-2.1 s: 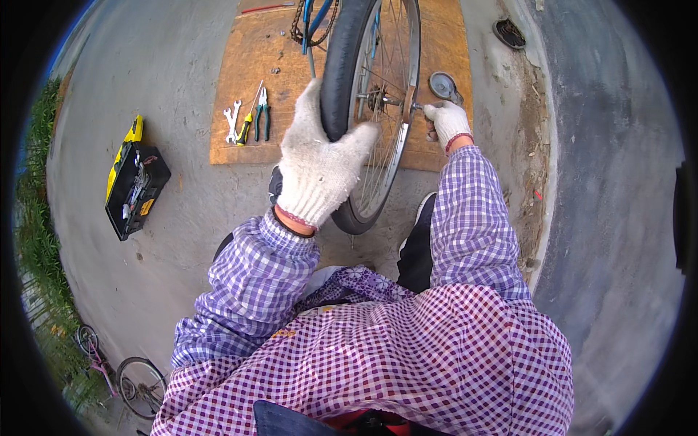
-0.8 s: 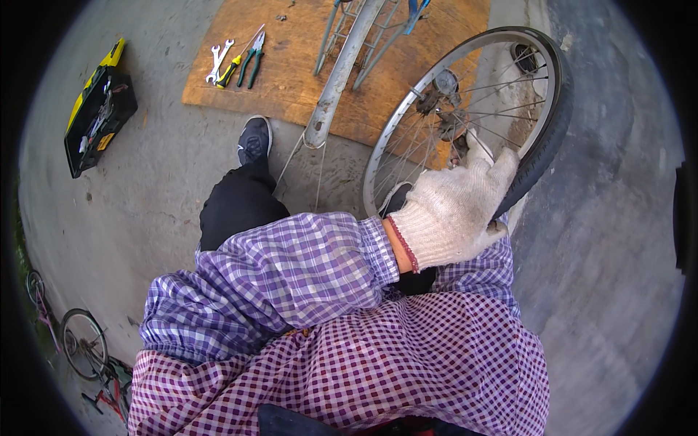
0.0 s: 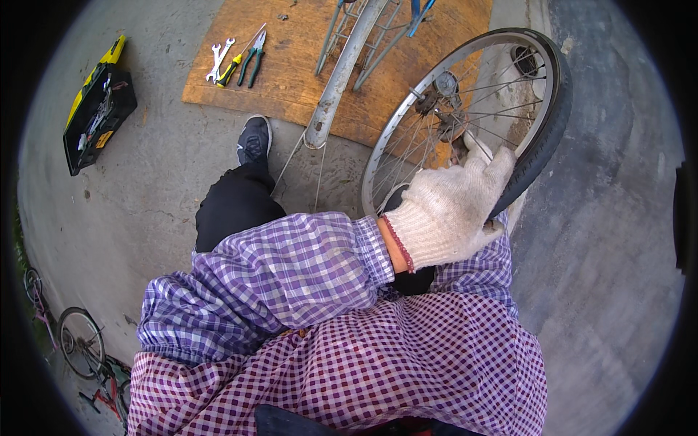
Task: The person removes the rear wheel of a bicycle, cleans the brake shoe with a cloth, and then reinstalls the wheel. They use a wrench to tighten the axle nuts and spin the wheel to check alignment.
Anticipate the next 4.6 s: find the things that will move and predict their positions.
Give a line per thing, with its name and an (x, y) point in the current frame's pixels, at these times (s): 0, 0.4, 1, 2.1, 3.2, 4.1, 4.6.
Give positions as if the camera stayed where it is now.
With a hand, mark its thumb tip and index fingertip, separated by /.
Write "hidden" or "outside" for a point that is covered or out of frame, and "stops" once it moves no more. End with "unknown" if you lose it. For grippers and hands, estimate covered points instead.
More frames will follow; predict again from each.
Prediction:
bicycle wheel with black tire: (456, 125) (462, 124) (453, 121) (418, 144) (610, 122) (548, 82) (553, 89)
left hand: (493, 228)/(493, 151) (497, 229)/(502, 152) (494, 236)/(496, 158) (464, 255)/(469, 181) (611, 130)/(597, 77) (605, 90)/(582, 48) (603, 109)/(584, 64)
right hand: (505, 176)/(500, 151) (503, 172)/(499, 150) (495, 165)/(494, 150) (482, 166)/(474, 158) (542, 119)/(532, 124) (534, 106)/(525, 108) (543, 109)/(530, 115)

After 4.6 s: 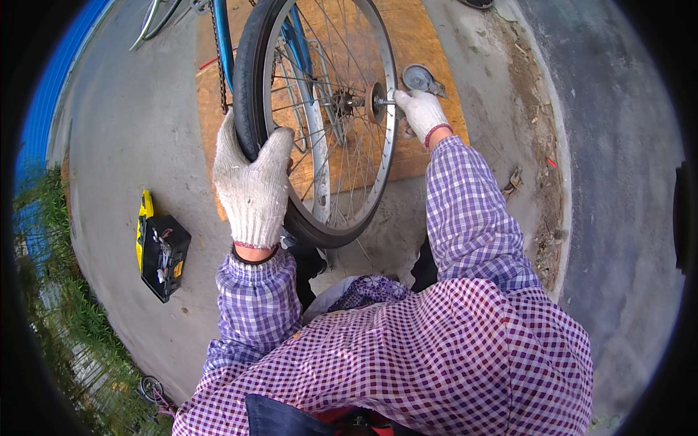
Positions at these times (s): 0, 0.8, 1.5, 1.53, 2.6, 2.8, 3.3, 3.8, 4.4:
bicycle wheel with black tire: (334, 102) (334, 112) (366, 60) (371, 50) (385, 41) (370, 42) (286, 73) (276, 173) (340, 72)
round metal band brake with lever arm: (419, 78) (419, 78) (419, 78) (419, 78) (430, 80) (425, 94) (383, 111) (357, 162) (371, 135)
left hand: (284, 131)/(257, 117) (288, 133)/(264, 124) (318, 88)/(300, 81) (322, 79)/(307, 74) (337, 53)/(323, 51) (336, 65)/(305, 68) (264, 100)/(246, 99) (283, 181)/(280, 169) (353, 105)/(348, 105)
right hand: (396, 94)/(398, 106) (398, 117)/(402, 127) (435, 95)/(446, 91) (430, 91)/(442, 86) (429, 77)/(442, 76) (422, 86)/(430, 91) (372, 104)/(379, 98) (364, 198)/(364, 161) (414, 93)/(404, 90)

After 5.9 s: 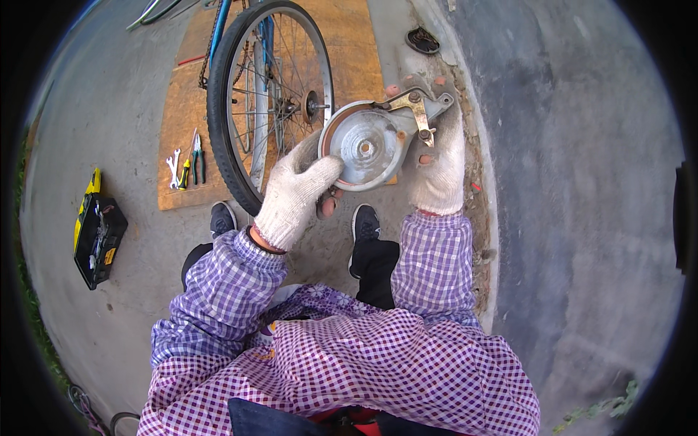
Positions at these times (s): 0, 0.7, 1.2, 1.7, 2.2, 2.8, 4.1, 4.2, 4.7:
round metal band brake with lever arm: (369, 145) (372, 153) (372, 159) (358, 164) (346, 169) (356, 171) (343, 176) stops
left hand: (337, 159)/(333, 143) (342, 167)/(339, 155) (337, 168)/(340, 159) (327, 164)/(336, 163) (320, 164)/(331, 165) (327, 171)/(336, 181) (310, 155)/(328, 183) stops
right hand: (407, 156)/(435, 79) (427, 170)/(429, 81) (424, 176)/(432, 82) (393, 210)/(404, 89) (372, 223)/(367, 111) (386, 195)/(395, 98) (346, 183)/(387, 91) (344, 179)/(386, 92) (333, 169)/(391, 94)

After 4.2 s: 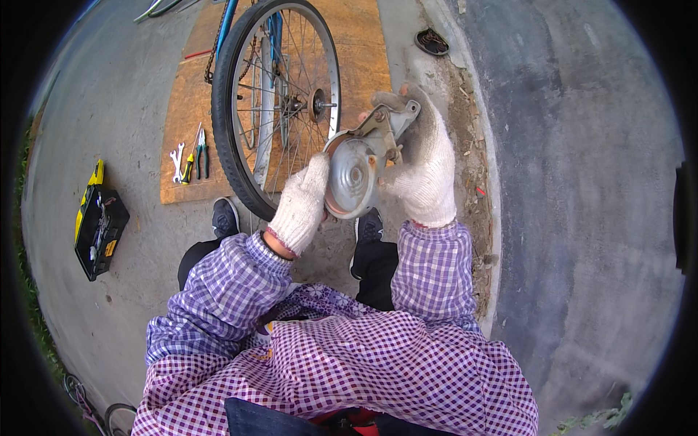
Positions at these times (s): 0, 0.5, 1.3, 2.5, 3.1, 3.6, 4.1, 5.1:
round metal band brake with lever arm: (357, 172) (352, 173) (358, 178) (359, 179) (344, 178) (339, 182) (345, 186) (358, 190)
left hand: (322, 151)/(338, 181) (323, 151)/(337, 182) (332, 151)/(346, 185) (327, 154)/(342, 171) (314, 155)/(332, 179) (311, 162)/(326, 178) (320, 159)/(333, 181) (327, 182)/(332, 180)
right hand: (360, 174)/(404, 88) (348, 164)/(409, 89) (367, 163)/(411, 113) (366, 167)/(413, 121) (326, 179)/(418, 97) (314, 202)/(399, 111) (340, 185)/(414, 118) (452, 148)/(433, 129)

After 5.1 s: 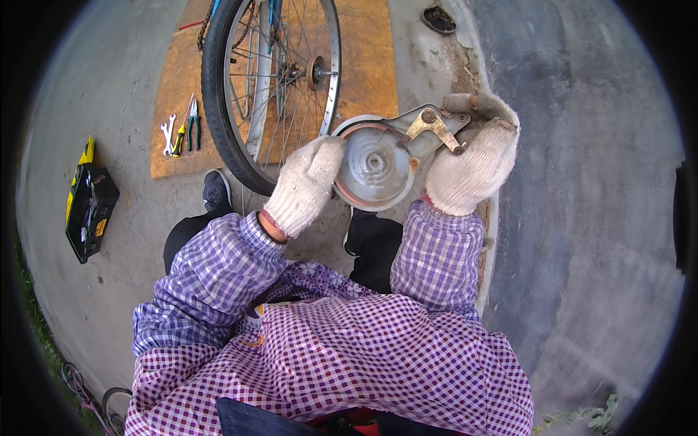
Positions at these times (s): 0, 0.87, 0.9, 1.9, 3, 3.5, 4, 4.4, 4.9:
round metal band brake with lever arm: (375, 162) (366, 171) (366, 171) (360, 171) (352, 170) (357, 168) (350, 166) (338, 172) (331, 178)
left hand: (334, 151)/(338, 149) (337, 162)/(336, 169) (337, 162)/(336, 170) (334, 166)/(327, 168) (317, 150)/(320, 156) (331, 158)/(326, 159) (321, 153)/(318, 152) (303, 154)/(308, 157) (298, 162)/(304, 162)
right hand: (503, 120)/(475, 95) (483, 124)/(443, 92) (484, 124)/(442, 90) (432, 130)/(437, 108) (426, 140)/(430, 117) (451, 134)/(420, 103) (431, 123)/(421, 112) (399, 132)/(414, 117) (427, 157)/(411, 118)

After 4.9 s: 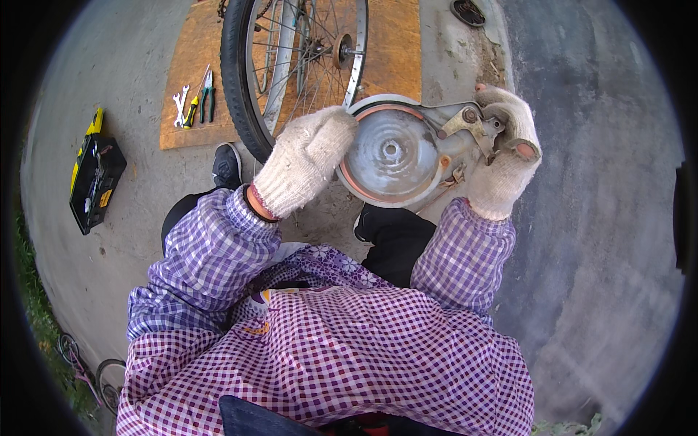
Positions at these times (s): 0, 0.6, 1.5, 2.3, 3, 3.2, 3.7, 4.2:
round metal band brake with lever arm: (392, 149) (392, 151) (398, 151) (408, 151) (381, 140) (378, 136) (398, 131) (382, 130)
left hand: (351, 125)/(351, 129) (350, 121)/(352, 139) (362, 134)/(364, 135) (379, 134)/(373, 138) (344, 121)/(350, 135) (341, 115)/(349, 132) (369, 110)/(366, 129) (358, 119)/(349, 138)
right hand: (524, 140)/(484, 96) (512, 115)/(479, 96) (521, 133)/(485, 93) (491, 113)/(492, 90) (431, 112)/(471, 61) (484, 139)/(469, 57) (535, 118)/(491, 65) (535, 102)/(476, 60)

